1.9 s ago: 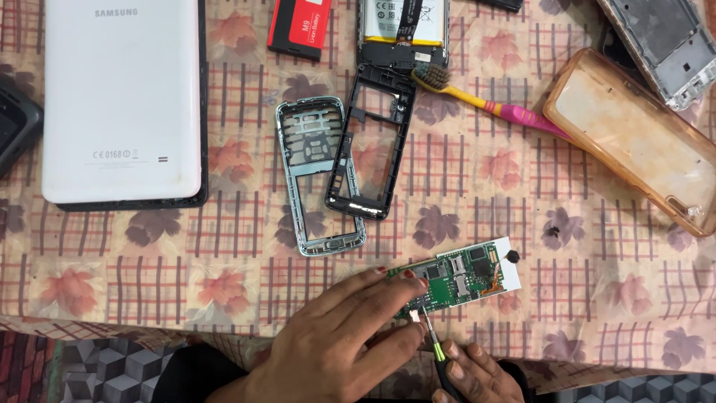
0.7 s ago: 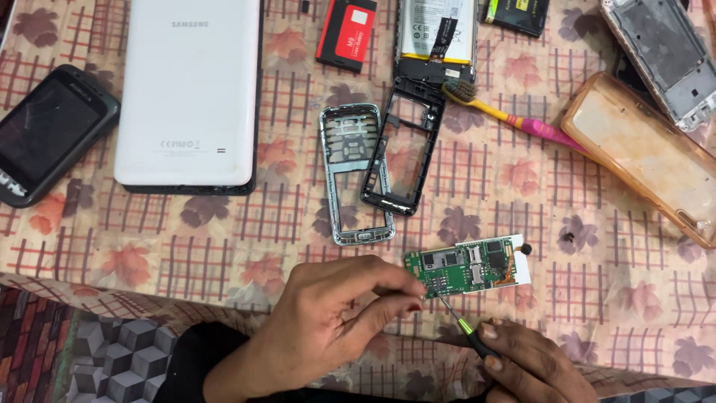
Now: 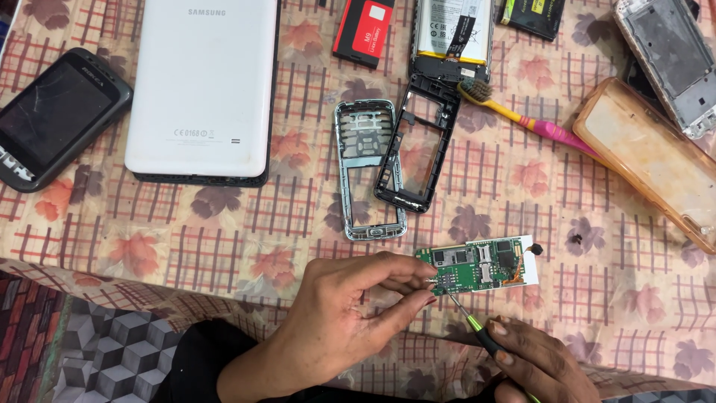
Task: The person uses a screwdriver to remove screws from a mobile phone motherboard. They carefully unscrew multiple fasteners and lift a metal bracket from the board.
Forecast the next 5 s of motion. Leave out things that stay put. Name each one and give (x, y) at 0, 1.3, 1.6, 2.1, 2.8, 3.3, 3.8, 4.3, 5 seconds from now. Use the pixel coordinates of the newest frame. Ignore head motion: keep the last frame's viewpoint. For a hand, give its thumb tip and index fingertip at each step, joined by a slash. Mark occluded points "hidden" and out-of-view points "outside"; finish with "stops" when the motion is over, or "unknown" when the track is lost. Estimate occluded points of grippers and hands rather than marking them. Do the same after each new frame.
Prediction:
green phone motherboard: (477, 265) (478, 265) (481, 265) (484, 272) (468, 314) (467, 307) (466, 305) (468, 303) (468, 285)
green and black screwdriver: (487, 340) (484, 337) (477, 341) (557, 320) (538, 332) (564, 356) (476, 377) (484, 373) (448, 362)
left hand: (426, 301)/(430, 270) (422, 300)/(429, 285) (440, 321)/(455, 307) (436, 324)/(434, 306) (441, 369)/(430, 357) (427, 349)/(414, 349) (432, 350)/(418, 347) (422, 351)/(407, 348) (424, 348)/(410, 347)
right hand: (494, 380)/(501, 349) (492, 379)/(497, 348) (475, 381)/(491, 354) (544, 352)/(547, 312) (526, 390)/(524, 338) (547, 375)/(519, 354) (482, 378)/(494, 378) (489, 379)/(496, 371) (448, 384)/(445, 369)

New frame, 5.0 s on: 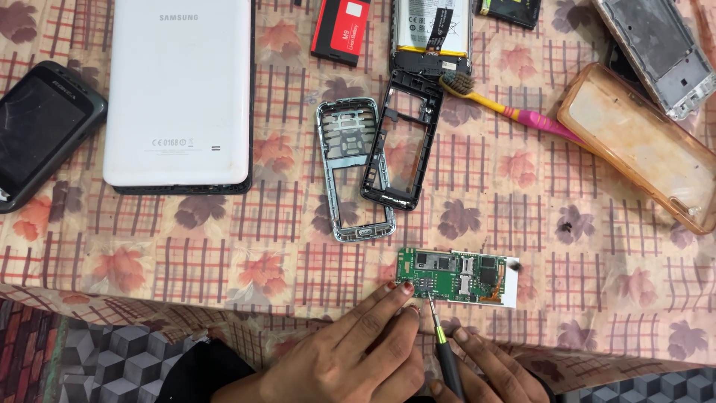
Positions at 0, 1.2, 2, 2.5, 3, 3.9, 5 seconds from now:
green phone motherboard: (458, 278) (446, 304) (451, 309) (453, 308) (452, 310) (452, 306) (460, 326)
green and black screwdriver: (445, 355) (461, 354) (437, 367) (432, 362) (440, 366) (445, 350) (421, 369)
left hand: (417, 343)/(404, 343) (413, 351)/(400, 348) (413, 349)/(405, 346) (417, 343)/(412, 338) (409, 337)/(398, 344) (424, 329)/(411, 325) (424, 347)/(424, 336)
right hand: (445, 376)/(442, 362) (484, 362)/(485, 351) (441, 360)/(445, 345) (443, 363)/(444, 354) (445, 364)/(450, 356) (447, 366)/(454, 348) (442, 369)/(435, 369)

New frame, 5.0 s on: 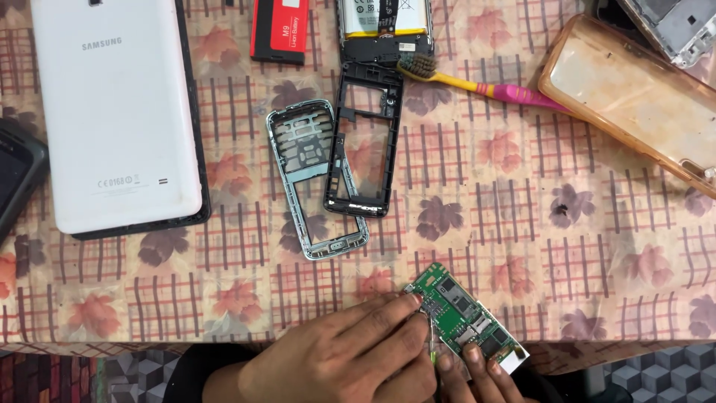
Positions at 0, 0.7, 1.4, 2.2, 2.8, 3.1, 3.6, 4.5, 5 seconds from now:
green phone motherboard: (464, 320) (455, 313) (467, 307) (466, 307) (463, 306) (462, 306) (462, 305) (458, 305) (457, 303)
green and black screwdriver: (433, 360) (461, 372) (446, 373) (453, 371) (454, 366) stops
left hand: (413, 358)/(413, 346) (421, 352)/(411, 356) (424, 367)/(415, 360) (419, 352)/(399, 362) (423, 348)/(404, 356) (425, 337)/(407, 345) (441, 349)/(433, 336) (426, 352)/(411, 355) (428, 344)/(412, 352)
right hand: (455, 359)/(447, 360) (460, 376)/(463, 365) (450, 382)/(455, 358) (452, 379)/(452, 360) (456, 377)/(453, 370) (458, 374)/(455, 368) (457, 375)/(457, 366) (449, 368)/(453, 374) (457, 364)/(457, 364)

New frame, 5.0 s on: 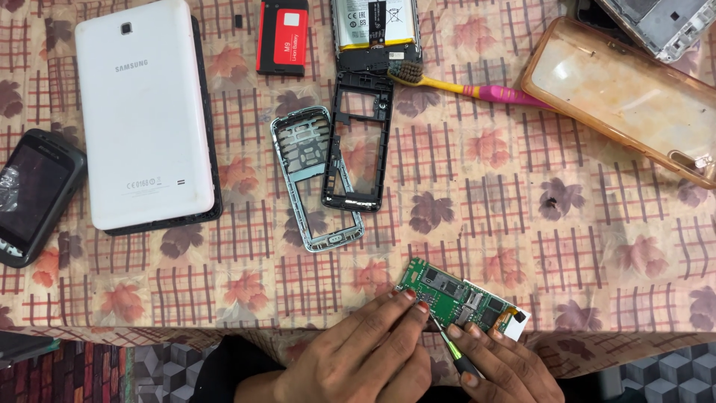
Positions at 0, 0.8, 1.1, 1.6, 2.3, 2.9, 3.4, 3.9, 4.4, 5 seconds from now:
green phone motherboard: (462, 300) (463, 298) (461, 299) (460, 297) (465, 298) (464, 299) (466, 297) (468, 296) (460, 301) (468, 247)
green and black screwdriver: (462, 363) (462, 360) (461, 360) (457, 346) (490, 348) (467, 342) (474, 350) (496, 352) (594, 354) (579, 345)
left hand: (426, 336)/(411, 343) (417, 322)/(397, 337) (418, 325)/(403, 338) (417, 325)/(401, 333) (412, 322)/(425, 297) (409, 317)/(421, 287) (410, 323)/(420, 297) (417, 319)/(429, 295) (423, 334)/(406, 312) (481, 346)/(460, 286)
right hand: (468, 363)/(468, 364) (471, 361)/(468, 359) (470, 356)/(470, 352) (474, 362)/(475, 346) (498, 369)/(500, 338) (471, 362)/(479, 346) (478, 373)/(491, 367) (509, 358)/(511, 351) (606, 365)/(579, 309) (593, 343)/(577, 300)

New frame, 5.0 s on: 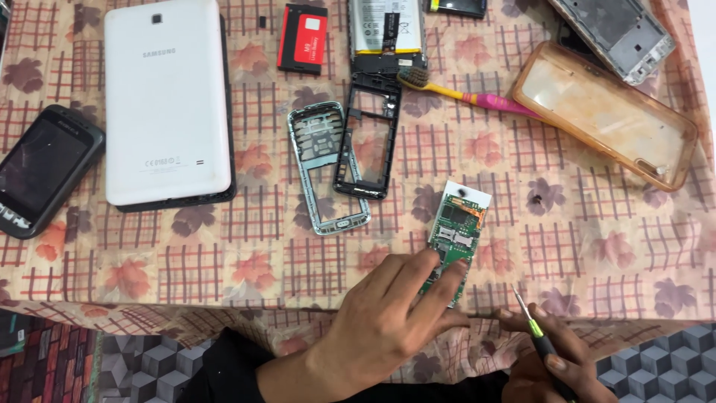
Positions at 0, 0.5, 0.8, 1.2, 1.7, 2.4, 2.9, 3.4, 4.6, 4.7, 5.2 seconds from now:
green phone motherboard: (455, 243) (458, 247) (452, 243) (462, 249) (472, 247) (469, 251) (472, 240) stops
green and black screwdriver: (545, 348) (534, 342) (538, 344) (512, 308) (505, 311) (500, 289) (550, 324) (514, 330) (482, 336) (483, 334) (503, 325)
left hand: (464, 333)/(448, 276) (463, 324)/(445, 289) (461, 320)/(444, 283) (453, 325)/(447, 278) (446, 317)/(442, 283) (443, 316)/(440, 286) (436, 293)/(443, 270) (441, 295)/(442, 271) (436, 286)/(439, 264) stops
right hand: (557, 346)/(543, 307) (541, 379)/(540, 337) (559, 379)/(551, 334) (475, 316)/(489, 308) (474, 323)/(487, 316) (487, 317)/(482, 297) (516, 343)/(528, 321) (520, 359)/(504, 344) (494, 366)/(479, 355) (504, 367)/(477, 351) (551, 314)/(500, 340)

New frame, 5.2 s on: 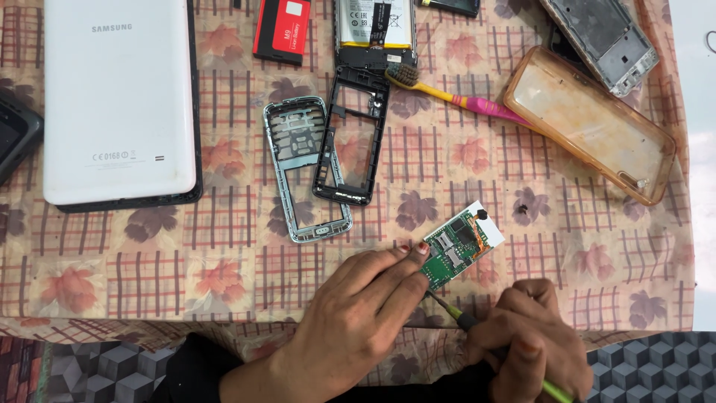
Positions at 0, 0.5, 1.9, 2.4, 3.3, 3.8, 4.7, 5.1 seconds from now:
green and black screwdriver: (486, 338) (513, 320) (511, 340) (514, 339) (515, 371) (485, 326) (472, 320) (477, 316)
small metal bracket: hidden hidden (455, 307) (468, 321) hidden hidden hidden hidden
left hand: (412, 291)/(420, 270) (404, 289)/(419, 272) (445, 343)/(446, 324) (451, 349)/(453, 327) (436, 352)/(437, 331) (399, 306)/(412, 284) (397, 318)/(412, 291) (402, 318)/(411, 292)
right hand: (538, 330)/(479, 350) (528, 276)/(486, 305) (456, 329)/(494, 343) (475, 333)/(496, 350) (478, 357)/(482, 340) (456, 309)/(471, 322) (447, 304)/(453, 312) (456, 293)/(462, 313)

